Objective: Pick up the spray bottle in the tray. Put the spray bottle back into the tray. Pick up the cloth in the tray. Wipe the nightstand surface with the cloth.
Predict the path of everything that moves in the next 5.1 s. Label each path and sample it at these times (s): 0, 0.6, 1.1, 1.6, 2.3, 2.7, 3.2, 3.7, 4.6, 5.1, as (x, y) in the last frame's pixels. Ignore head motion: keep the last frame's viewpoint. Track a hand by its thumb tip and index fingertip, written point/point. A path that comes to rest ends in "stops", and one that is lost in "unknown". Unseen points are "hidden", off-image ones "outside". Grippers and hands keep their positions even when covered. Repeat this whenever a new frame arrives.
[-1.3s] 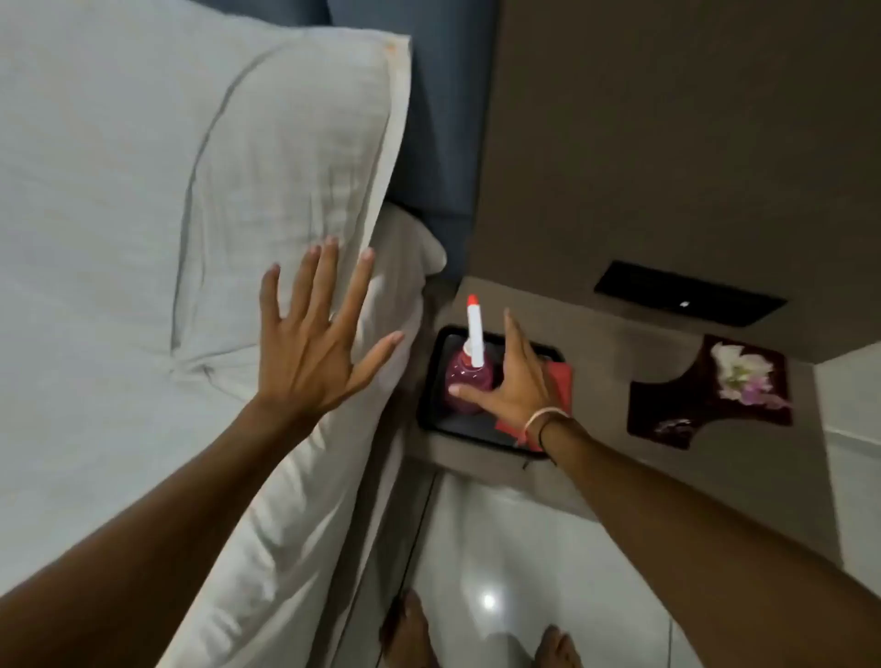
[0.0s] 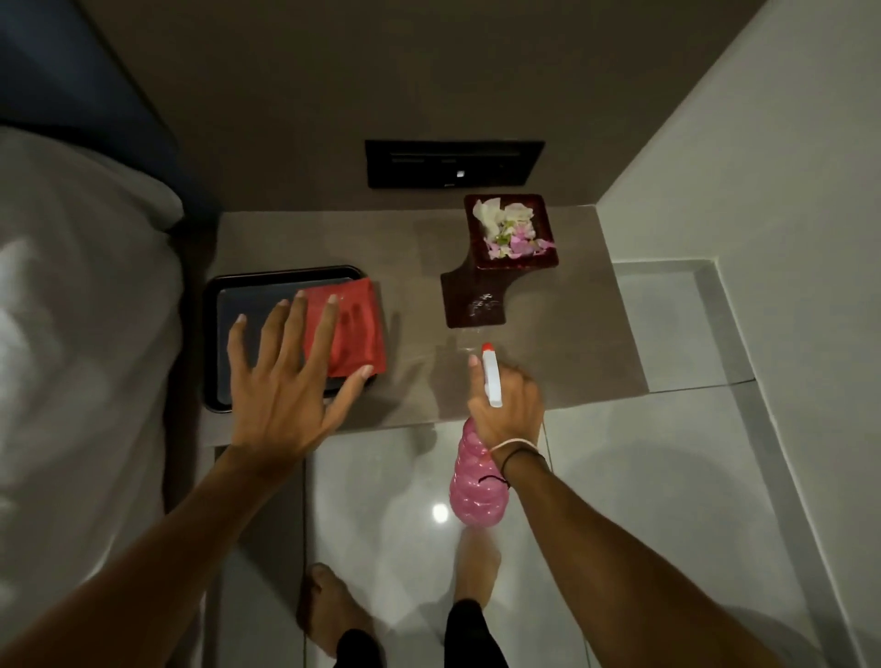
pink spray bottle: (480, 461) (249, 318) (181, 320) (206, 304) stops
red cloth: (347, 328) (347, 328) (347, 328) (335, 328) (411, 368) (501, 436) (501, 478) (554, 336) (536, 304) (475, 347)
dark red vase with flowers: (493, 264) (493, 264) (493, 264) (493, 264) (493, 264) (493, 264) (496, 291) (480, 280) (479, 266) (479, 262)
left hand: (360, 366)/(320, 301) (119, 340)/(30, 259) (116, 369)/(45, 312) (325, 350)/(301, 307) (343, 350)/(360, 325) (550, 275)/(553, 194) (541, 301)/(546, 246) (523, 251)/(530, 213) (521, 235)/(528, 201) (520, 227)/(530, 202)
right hand: (477, 355)/(480, 382) (214, 219)/(245, 252) (128, 292)/(168, 246) (361, 319)/(372, 311) (436, 373)/(420, 353) (517, 425)/(495, 412) (442, 539)/(429, 539) (527, 355)/(569, 323) (511, 339)/(549, 295) (449, 366)/(452, 332)

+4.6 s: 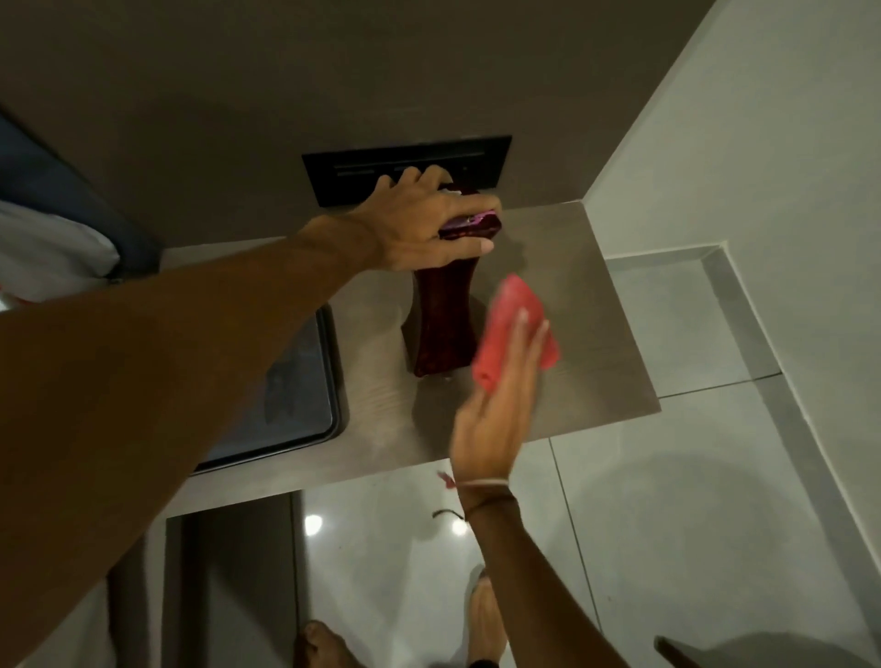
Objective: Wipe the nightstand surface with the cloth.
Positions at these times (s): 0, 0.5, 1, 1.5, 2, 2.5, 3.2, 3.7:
red cloth: (511, 331) (450, 380) (455, 420) (513, 373) (442, 407) (490, 299) (383, 368) (481, 404)
dark red vase with flowers: (446, 287) (445, 283) (444, 279) (438, 271) (442, 269) (443, 288) (444, 293) (419, 279)
left hand: (484, 250)/(493, 208) (482, 241)/(495, 209) (481, 238)/(493, 196) (472, 228)/(484, 185) (479, 225)/(490, 182) (476, 266)/(495, 214) (479, 280)/(494, 226) (448, 281)/(427, 197)
right hand: (486, 374)/(525, 318) (423, 404)/(424, 365) (430, 438)/(422, 412) (459, 391)/(491, 339) (429, 435)/(410, 413) (493, 291)/(481, 277) (428, 373)/(423, 352) (496, 405)/(490, 378)

